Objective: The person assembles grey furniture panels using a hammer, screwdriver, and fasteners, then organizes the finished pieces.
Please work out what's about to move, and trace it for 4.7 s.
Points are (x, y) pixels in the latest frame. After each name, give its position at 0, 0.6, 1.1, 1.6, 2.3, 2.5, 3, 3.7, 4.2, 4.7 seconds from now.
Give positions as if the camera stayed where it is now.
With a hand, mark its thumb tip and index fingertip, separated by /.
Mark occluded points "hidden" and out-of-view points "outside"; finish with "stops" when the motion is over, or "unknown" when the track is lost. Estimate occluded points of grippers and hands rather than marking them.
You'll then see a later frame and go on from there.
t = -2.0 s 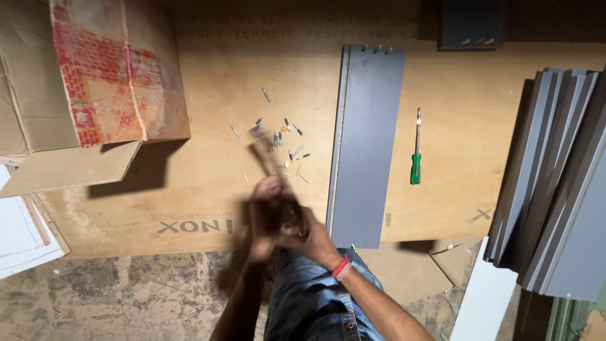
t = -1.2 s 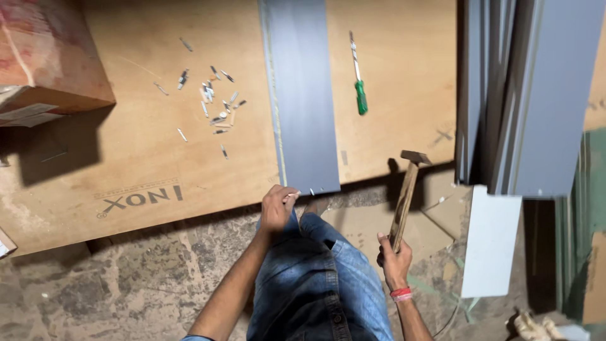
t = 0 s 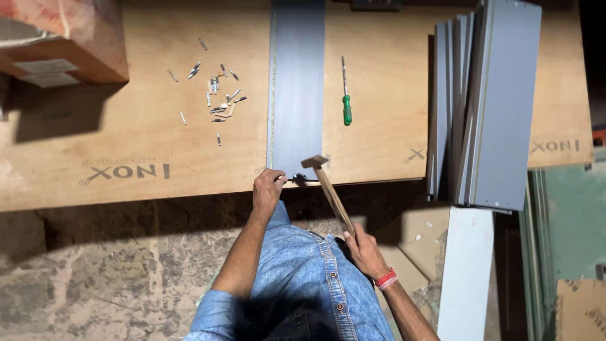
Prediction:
wooden-handled hammer: (333, 200) (315, 205) (321, 203) (322, 207) (325, 200) (319, 200) (317, 202) (317, 200) (364, 210) (374, 225)
small wooden dowel: (285, 178) (285, 177) (284, 176) hidden hidden hidden hidden hidden (288, 165) (288, 165)
left hand: (286, 178)/(283, 173) (278, 175)/(283, 171) (280, 176)/(283, 171) (279, 183)/(280, 162) (271, 192)/(271, 156) (270, 194)/(270, 157) (268, 195)/(271, 159) (244, 159)/(237, 151) (231, 116)/(228, 110) (229, 104)/(225, 100)
right hand: (346, 232)/(349, 227) (336, 235)/(344, 231) (337, 234)/(344, 229) (338, 236)/(345, 230) (341, 231)/(346, 225) (337, 229)/(344, 225) (337, 230)/(345, 225) (336, 229)/(343, 226) (364, 236)/(366, 240) (370, 250)/(369, 258)

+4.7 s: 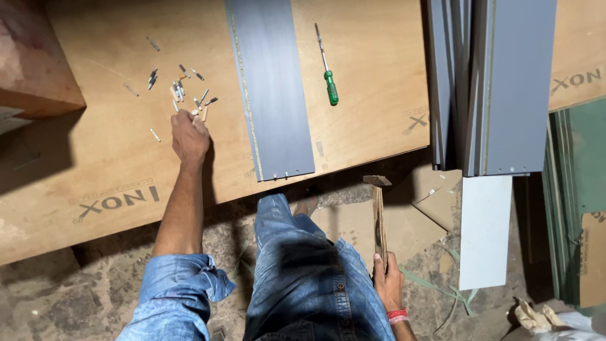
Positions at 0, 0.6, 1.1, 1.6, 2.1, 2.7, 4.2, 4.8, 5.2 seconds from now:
wooden-handled hammer: (380, 225) (371, 233) (371, 233) (373, 231) (353, 225) (335, 214) (342, 213) (334, 209) (331, 216)
grey furniture panel: (271, 78) (271, 78) (271, 78) (271, 78) (271, 78) (272, 90) stops
small wooden dowel: hidden hidden (191, 108) (292, 176) (295, 181) (302, 180) hidden hidden hidden
left hand: (196, 120)/(190, 117) (204, 118)/(197, 115) (199, 116)/(198, 118) (297, 179)/(295, 176) (296, 181)/(297, 176) (297, 183)/(299, 176) (291, 187)/(301, 178) (287, 185)/(299, 175) (291, 187)/(298, 172)
right hand: (377, 255)/(378, 262) (371, 260)/(373, 260) (372, 263)/(372, 263) (374, 261)/(375, 262) (364, 259)/(365, 253) (349, 251)/(354, 241) (353, 247)/(357, 239) (347, 246)/(354, 243) (344, 250)/(350, 245)

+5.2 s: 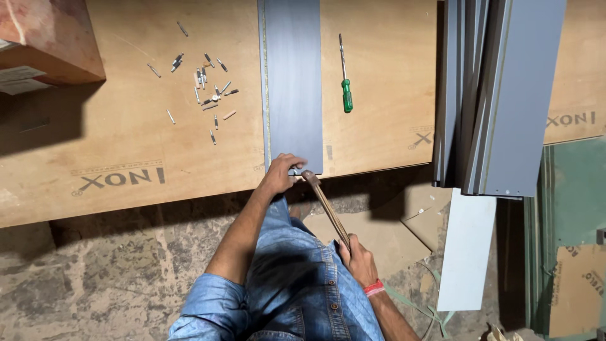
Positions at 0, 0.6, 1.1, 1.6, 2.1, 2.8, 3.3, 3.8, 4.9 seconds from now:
wooden-handled hammer: (329, 210) (353, 192) (333, 143) (342, 150) stops
grey furniture panel: (292, 80) (287, 83) (268, 79) (273, 83) (289, 59) outside outside stops
grey furniture panel: (521, 85) (521, 85) (521, 85) (521, 85) (521, 85) (521, 85) (521, 85) (521, 85) (476, 149)
left hand: (295, 177)/(304, 163) (301, 188)/(301, 180) (274, 176)/(275, 170) (265, 152)/(238, 143) (265, 117)/(266, 126) (296, 115)/(292, 108) (278, 145)/(274, 138) (306, 140)/(308, 138) (464, 166)/(455, 168)
right hand: (341, 242)/(347, 237) (356, 225)/(360, 225) (332, 178)/(343, 169) (287, 171)/(299, 177) (317, 128)/(318, 136) outside outside (389, 207)/(398, 208) (449, 212)/(501, 201)

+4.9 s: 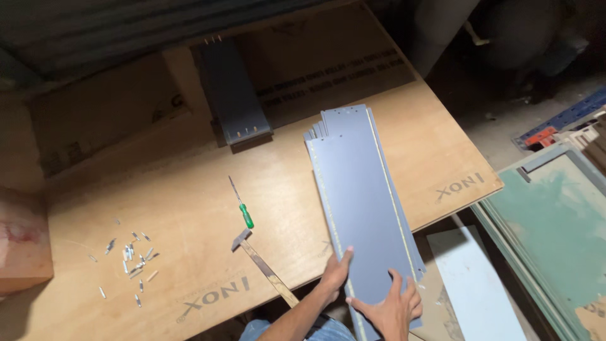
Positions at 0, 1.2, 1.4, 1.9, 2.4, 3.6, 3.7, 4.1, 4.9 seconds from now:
grey furniture panel: (360, 232) (197, 223) (184, 225) (183, 226) (183, 226) (189, 227) (190, 228) (189, 227) (196, 230)
metal connector bolt: hidden hidden hidden hidden (127, 252) (219, 315) (221, 308) (205, 313) hidden
left hand: (349, 251)/(350, 253) (176, 278)/(183, 274) (164, 320)/(172, 317) (135, 276)/(122, 274) (134, 250)/(129, 249) (210, 326)/(203, 322) (204, 327)/(196, 318) (206, 321)/(201, 313) (202, 322)/(200, 314)
right hand: (354, 297)/(395, 272) (225, 261)/(236, 274) (216, 276)/(232, 281) (249, 294)/(258, 297) (257, 317)/(265, 325) (217, 318)/(216, 315) (219, 308)/(217, 307) (208, 312)/(208, 310) (205, 317)/(214, 317)

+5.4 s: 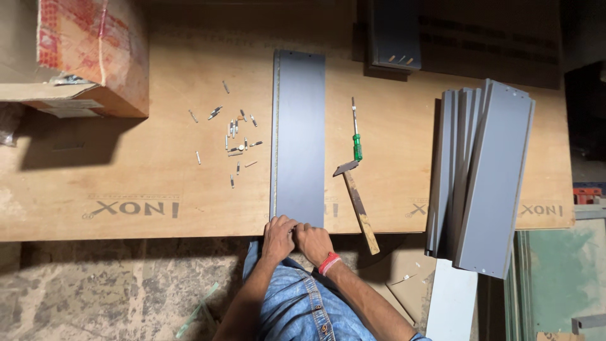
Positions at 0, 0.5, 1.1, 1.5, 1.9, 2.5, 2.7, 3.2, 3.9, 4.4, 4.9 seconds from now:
green-handled screwdriver: (356, 131) (356, 131) (356, 131) (356, 131) (356, 131) (356, 131) (356, 131) (356, 131) (363, 136) (331, 213) (324, 229)
left hand: (291, 233)/(298, 225) (293, 234)/(298, 213) (293, 233)/(299, 212) (295, 233)/(300, 214) (295, 229)/(302, 211) (306, 237)/(308, 224) (307, 233)/(308, 221) (307, 225)/(308, 216) (305, 223)/(311, 218) (306, 221)/(304, 215) (305, 225)/(304, 220)
right hand: (297, 233)/(303, 232) (298, 233)/(303, 233) (296, 232)/(304, 232) (299, 231)/(305, 236) (298, 231)/(304, 230) (420, 70)/(424, 73) (410, 71)/(414, 69) (407, 76)/(419, 82) (362, 145)/(370, 146) (338, 228)/(334, 218) (330, 243)/(323, 231)

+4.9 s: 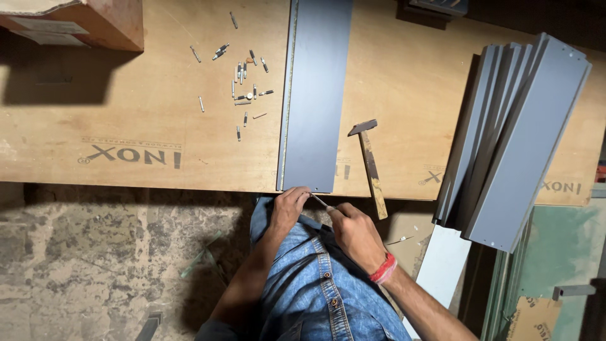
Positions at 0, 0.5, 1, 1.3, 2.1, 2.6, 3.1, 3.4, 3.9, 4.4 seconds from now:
green-handled screwdriver: (331, 209) (321, 221) (310, 220) (299, 215) (308, 197) (310, 196) (340, 243) (346, 223) (348, 173) (334, 149)
grey furniture panel: (314, 93) (314, 93) (300, 102) (299, 99) (290, 90) (290, 90) (298, 92) (300, 95) (293, 128) (293, 128)
left hand: (308, 195)/(307, 189) (302, 210)/(310, 200) (301, 206)/(310, 199) (300, 205)/(309, 201) (319, 188)/(324, 192) (315, 188)/(316, 191) (293, 197)/(290, 182) (294, 198)/(297, 189) (252, 136)/(250, 130) (234, 118)/(235, 119)
right hand: (336, 221)/(329, 208) (309, 223)/(330, 226) (315, 222)/(319, 215) (309, 215)/(319, 209) (318, 206)/(325, 203) (322, 197)/(317, 199) (352, 242)/(342, 243) (353, 223)/(344, 225) (348, 186)/(348, 183) (331, 167)/(332, 163)

